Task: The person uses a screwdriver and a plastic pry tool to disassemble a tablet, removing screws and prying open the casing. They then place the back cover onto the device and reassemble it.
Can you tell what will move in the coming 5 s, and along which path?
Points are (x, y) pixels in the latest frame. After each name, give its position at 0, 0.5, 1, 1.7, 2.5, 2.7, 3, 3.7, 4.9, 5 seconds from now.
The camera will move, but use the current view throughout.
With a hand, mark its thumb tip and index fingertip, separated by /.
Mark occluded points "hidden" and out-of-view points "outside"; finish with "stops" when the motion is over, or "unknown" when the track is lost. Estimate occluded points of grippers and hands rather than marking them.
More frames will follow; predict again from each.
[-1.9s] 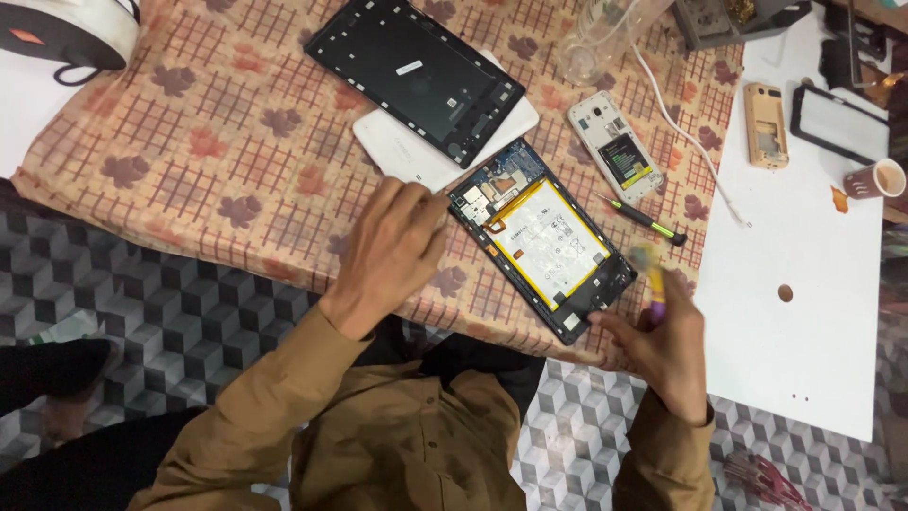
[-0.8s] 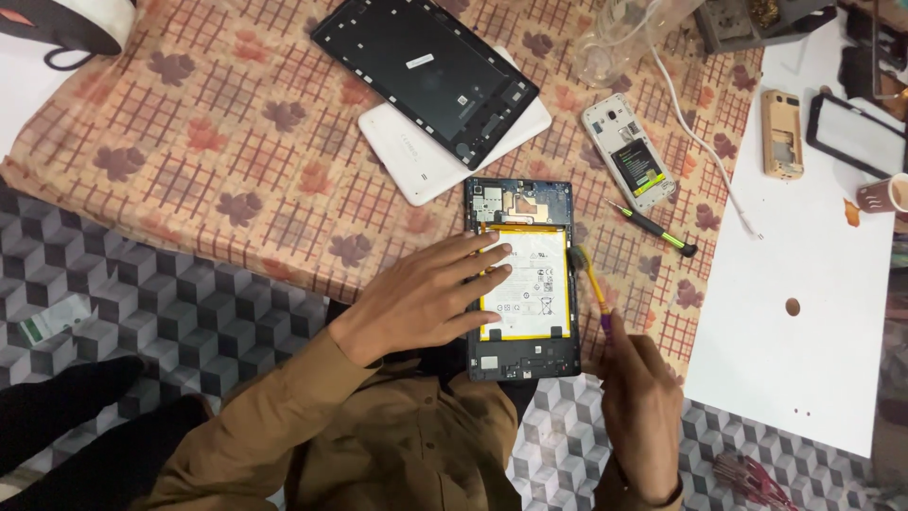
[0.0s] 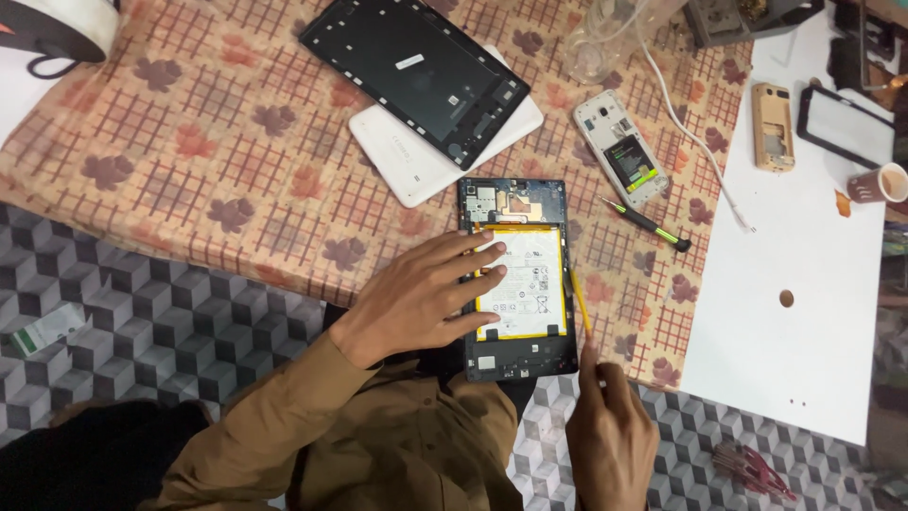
yellow and purple toothbrush: (589, 341) (637, 346) (724, 265) (714, 268) stops
black and green screwdriver: (648, 226) (648, 226) (648, 226) (663, 241) (573, 153) (526, 166) (530, 166) (504, 186) stops
right hand: (601, 395)/(592, 341) (649, 371)/(643, 341) (714, 282)/(731, 257) (701, 254)/(723, 237) (553, 175)/(611, 124) (506, 178)/(558, 122) (512, 182)/(563, 134) (481, 208)/(522, 162) (489, 214)/(525, 158) (484, 218)/(528, 158)

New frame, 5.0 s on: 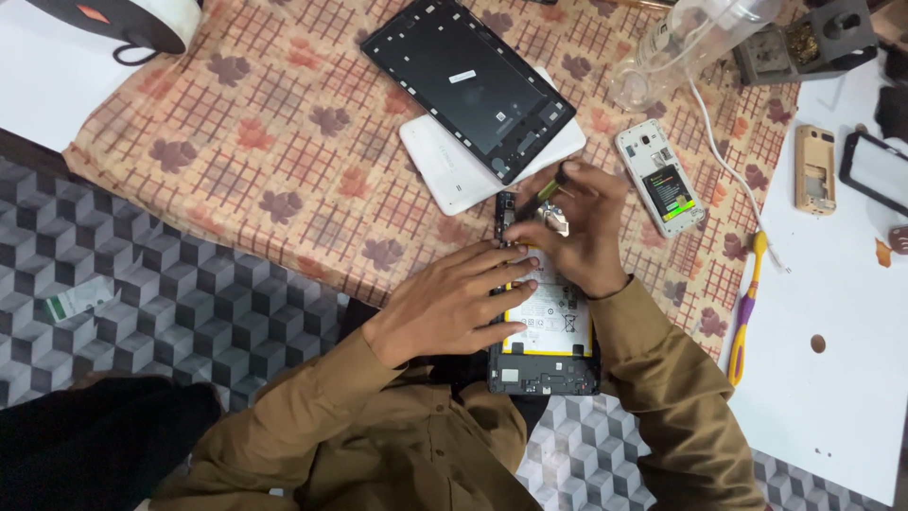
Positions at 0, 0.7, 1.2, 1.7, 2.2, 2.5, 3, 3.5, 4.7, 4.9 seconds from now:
right hand: (518, 232)/(570, 178) (521, 227)/(576, 172) (524, 212)/(578, 156) (526, 223)/(577, 169) (523, 216)/(580, 162) (523, 218)/(580, 167) (525, 212)/(579, 160) (527, 217)/(574, 166) (520, 213)/(580, 156) (525, 220)/(580, 160)

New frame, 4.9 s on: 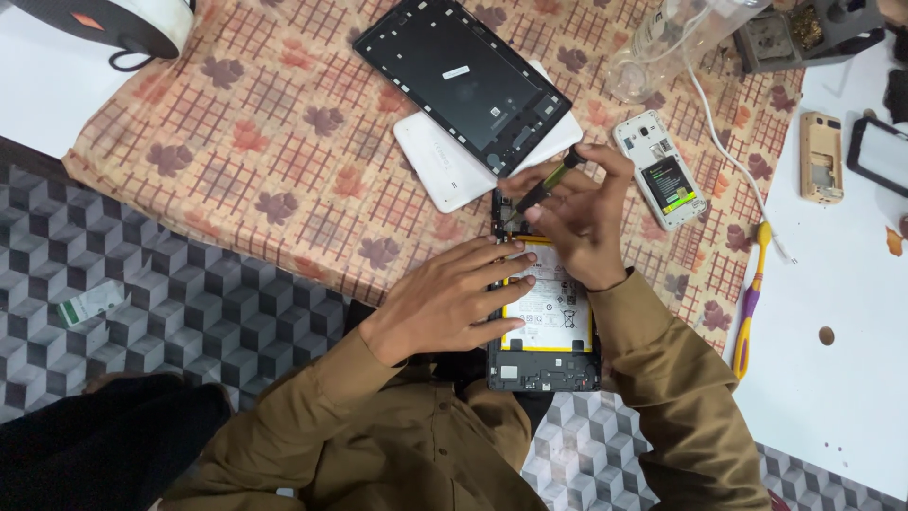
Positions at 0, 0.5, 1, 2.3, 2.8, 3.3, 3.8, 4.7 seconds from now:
black and green screwdriver: (545, 185) (570, 178) (581, 172) (587, 170) (590, 169) (600, 165) (637, 156) (631, 158)
left hand: (519, 325)/(528, 283) (525, 319)/(533, 278) (479, 225)/(497, 220) (495, 214)/(492, 215) (504, 222)/(517, 210) (498, 213)/(500, 209) (513, 211)/(497, 213) (498, 212)/(504, 216)
right hand: (525, 217)/(578, 154) (547, 205)/(614, 147) (555, 200)/(627, 146) (560, 195)/(638, 140) (563, 191)/(639, 139) (566, 189)/(650, 132) (595, 178)/(695, 132) (590, 179)/(685, 132)

